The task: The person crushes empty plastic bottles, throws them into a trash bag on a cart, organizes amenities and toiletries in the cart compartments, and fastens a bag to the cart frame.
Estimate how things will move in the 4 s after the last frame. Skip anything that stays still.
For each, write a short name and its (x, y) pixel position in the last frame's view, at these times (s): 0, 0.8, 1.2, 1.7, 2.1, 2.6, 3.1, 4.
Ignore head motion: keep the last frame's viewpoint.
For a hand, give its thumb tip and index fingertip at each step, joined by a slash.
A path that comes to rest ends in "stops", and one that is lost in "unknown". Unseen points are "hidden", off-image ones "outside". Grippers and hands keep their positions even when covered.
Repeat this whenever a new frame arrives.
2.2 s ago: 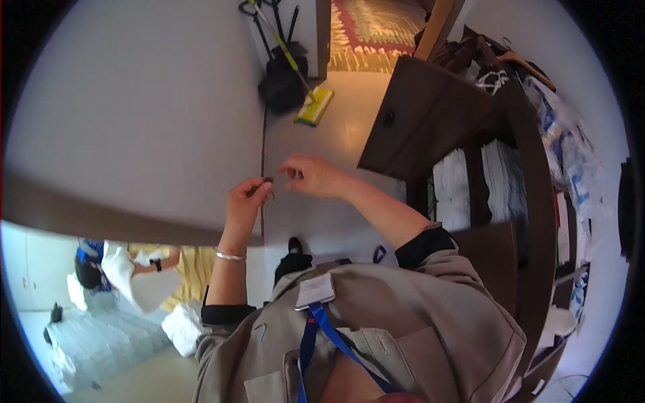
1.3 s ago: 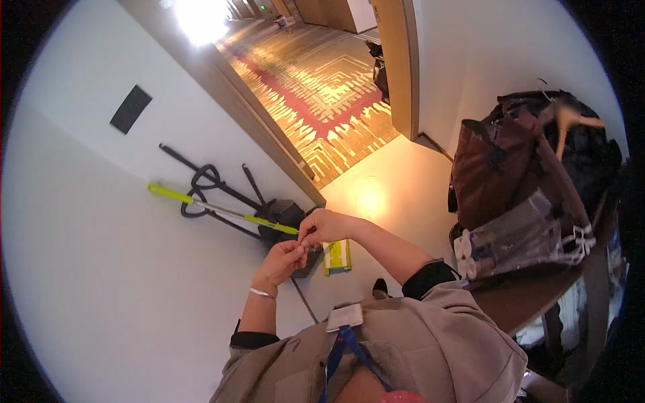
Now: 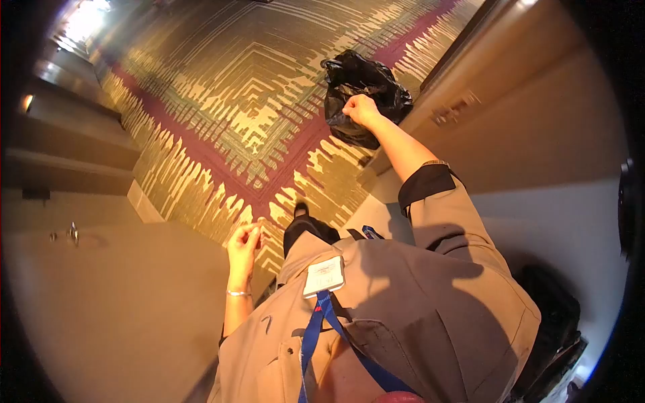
brown cart cabinet door: outside outside outside outside outside (482, 402) (495, 400) outside
brown cart cabinet door with lock: (508, 399) (508, 399) (508, 399) (508, 399) (508, 399) (508, 399) (508, 399) outside
left hand: (257, 228)/(259, 227) (287, 85)/(290, 90) (391, 166)/(404, 154) (474, 355)/(463, 352) (507, 384)/(502, 386) outside (535, 389)/(541, 380) outside
right hand: (343, 110)/(348, 110) (367, 61)/(369, 66) (366, 153)/(362, 146) (433, 348)/(454, 336) (471, 385)/(488, 376) outside outside outside

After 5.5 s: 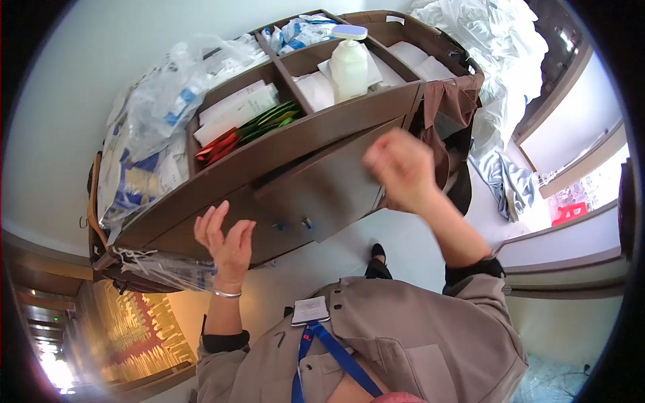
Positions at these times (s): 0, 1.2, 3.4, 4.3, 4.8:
brown cart cabinet door: (217, 230) (227, 177) hidden hidden hidden
brown cart cabinet door with lock: (328, 186) (348, 189) (348, 189) hidden hidden
crumpled clear plastic bag: (166, 96) (136, 99) hidden (106, 144) (104, 146)
left hand: (249, 224)/(243, 218) (127, 94)/(106, 101) unknown
right hand: (366, 160)/(373, 152) (307, 22)/(288, 19) unknown

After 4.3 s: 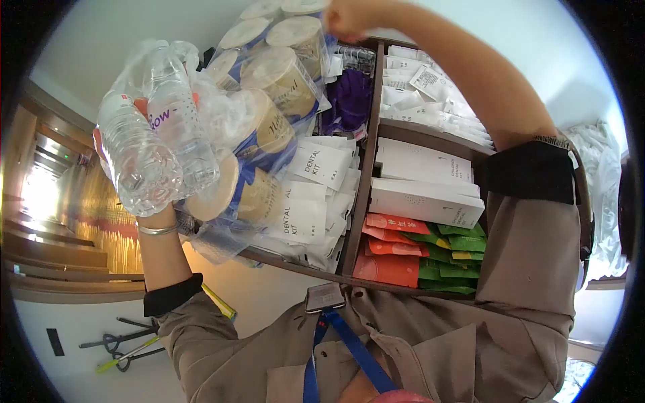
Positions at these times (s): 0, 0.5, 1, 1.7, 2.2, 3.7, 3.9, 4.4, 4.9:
bunch of clear plastic water bottles: (156, 136) (153, 144) (129, 154) (539, 370) (544, 369) hidden hidden hidden hidden
white bottle cap: hidden hidden hidden (580, 342) (551, 375) hidden hidden hidden hidden
white bottle cap with blue mark: hidden hidden hidden (585, 345) (560, 367) hidden hidden hidden hidden
white bottle cap: hidden hidden hidden (576, 349) (560, 359) hidden hidden hidden hidden
left hand: (67, 164)/(107, 117) (85, 167)/(128, 110) (92, 180)/(132, 124) (539, 396)/(555, 342) (557, 365)/(547, 366) unknown
right hand: (333, 35)/(341, 40) (362, 44)/(348, 28) (517, 52)/(529, 47) (513, 393)/(531, 369) (526, 386)/(528, 377) unknown

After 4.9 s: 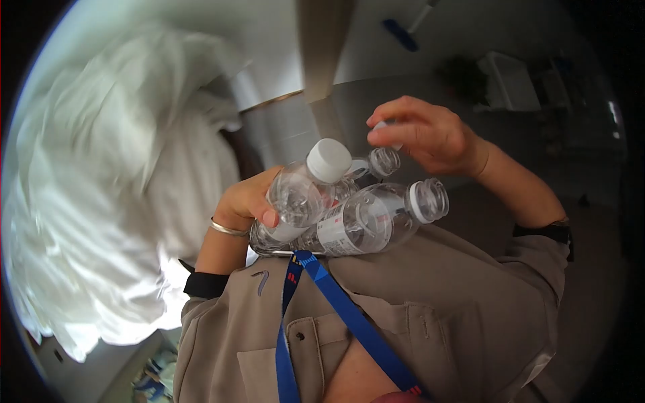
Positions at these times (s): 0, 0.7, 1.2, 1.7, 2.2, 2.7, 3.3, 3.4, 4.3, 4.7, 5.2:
bunch of clear plastic water bottles: (333, 207) (334, 229) (440, 187) (518, 167) (529, 154) (528, 150) (524, 142) (520, 146) (513, 149) (523, 142) (525, 126)
white bottle cap: (329, 160) (375, 213) (490, 261) (524, 205) (537, 181) (535, 176) (530, 169) (526, 172) (528, 170) (517, 156) (495, 133)
left hand: (272, 222)/(330, 185) (311, 206)/(356, 212) (441, 145)/(450, 168) (527, 140)/(516, 157) (535, 122)/(529, 142) (528, 117)/(524, 141) (527, 112)/(523, 131) (524, 112)/(521, 135) (510, 129)/(498, 135) (516, 134)/(513, 136) (530, 107)/(516, 113)
right hand: (392, 151)/(379, 137) (397, 219)/(399, 208) (475, 255)/(483, 244) (532, 178)/(520, 182) (544, 161)/(534, 163) (538, 155)/(529, 158) (530, 147)/(527, 157) (526, 148)/(522, 156) (525, 149)/(520, 157) (535, 140)/(528, 147) (531, 134)/(522, 133)

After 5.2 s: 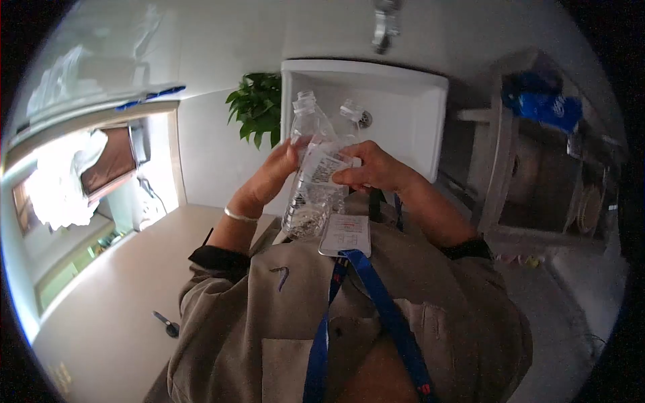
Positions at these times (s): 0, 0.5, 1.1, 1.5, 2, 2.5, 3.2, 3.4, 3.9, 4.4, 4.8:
bunch of clear plastic water bottles: (317, 171) (176, 213) (133, 222) (105, 225) (94, 227) (76, 240) (71, 263) (69, 261) (58, 252) stops
white bottle cap: (267, 191) (194, 189) (134, 214) (90, 201) (79, 216) (70, 228) (69, 256) (68, 257) (56, 245) stops
left hand: (299, 149)/(321, 140) (173, 213)/(170, 197) (131, 222)/(132, 219) (103, 222)/(104, 222) (92, 224)/(93, 223) (76, 239)/(74, 242) (72, 262)/(69, 261) (70, 261)/(68, 258) (59, 253)/(57, 254) (58, 249)/(56, 249) (55, 248)/(54, 247)
right hand: (335, 181)/(332, 175) (188, 207)/(189, 182) (135, 226)/(137, 220) (93, 209)/(90, 207) (85, 219)/(81, 224) (60, 228)/(63, 225) (61, 258)/(61, 261) (59, 259)/(59, 263) (52, 250)/(53, 252) (52, 249)/(53, 245) (50, 244)/(53, 242)

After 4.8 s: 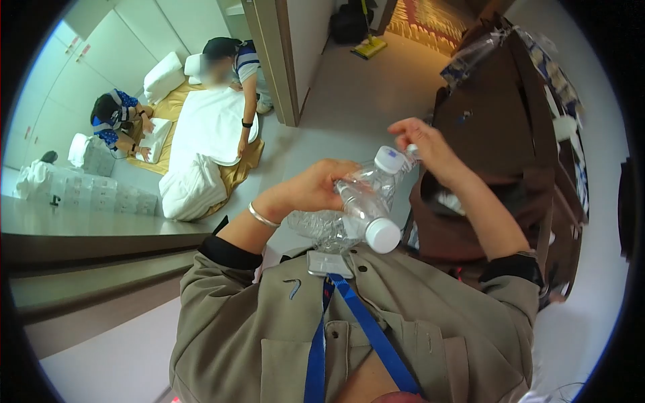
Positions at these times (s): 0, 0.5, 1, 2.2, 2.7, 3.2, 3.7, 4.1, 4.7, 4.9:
bunch of clear plastic water bottles: (353, 201) (301, 92) (204, 82) (207, 75) (206, 72) (238, 67) (221, 77) (223, 77) (336, 30) (384, 19)
white bottle cap with blue mark: (390, 159) (302, 56) (217, 49) (215, 58) (212, 55) (228, 48) (207, 62) (213, 60) (325, 14) (373, 2)
white bottle cap: (382, 235) (293, 103) (218, 80) (214, 85) (215, 77) (247, 46) (222, 57) (223, 58) (334, 26) (389, 19)
left hand: (352, 215)/(367, 191) (305, 95)/(313, 86) (202, 86)/(210, 70) (207, 82)/(214, 68) (206, 78)/(211, 66) (239, 59)/(238, 61) (221, 69)/(218, 74) (221, 70)/(214, 75) (337, 30)/(332, 24) (382, 20)/(378, 13)
right hand: (407, 120)/(391, 137) (328, 37)/(315, 45) (227, 32)/(224, 40) (229, 36)/(233, 24) (239, 37)/(238, 33) (233, 77)/(249, 60) (216, 79)/(231, 71) (220, 82)/(235, 75) (330, 33)/(356, 29) (378, 22)/(400, 20)

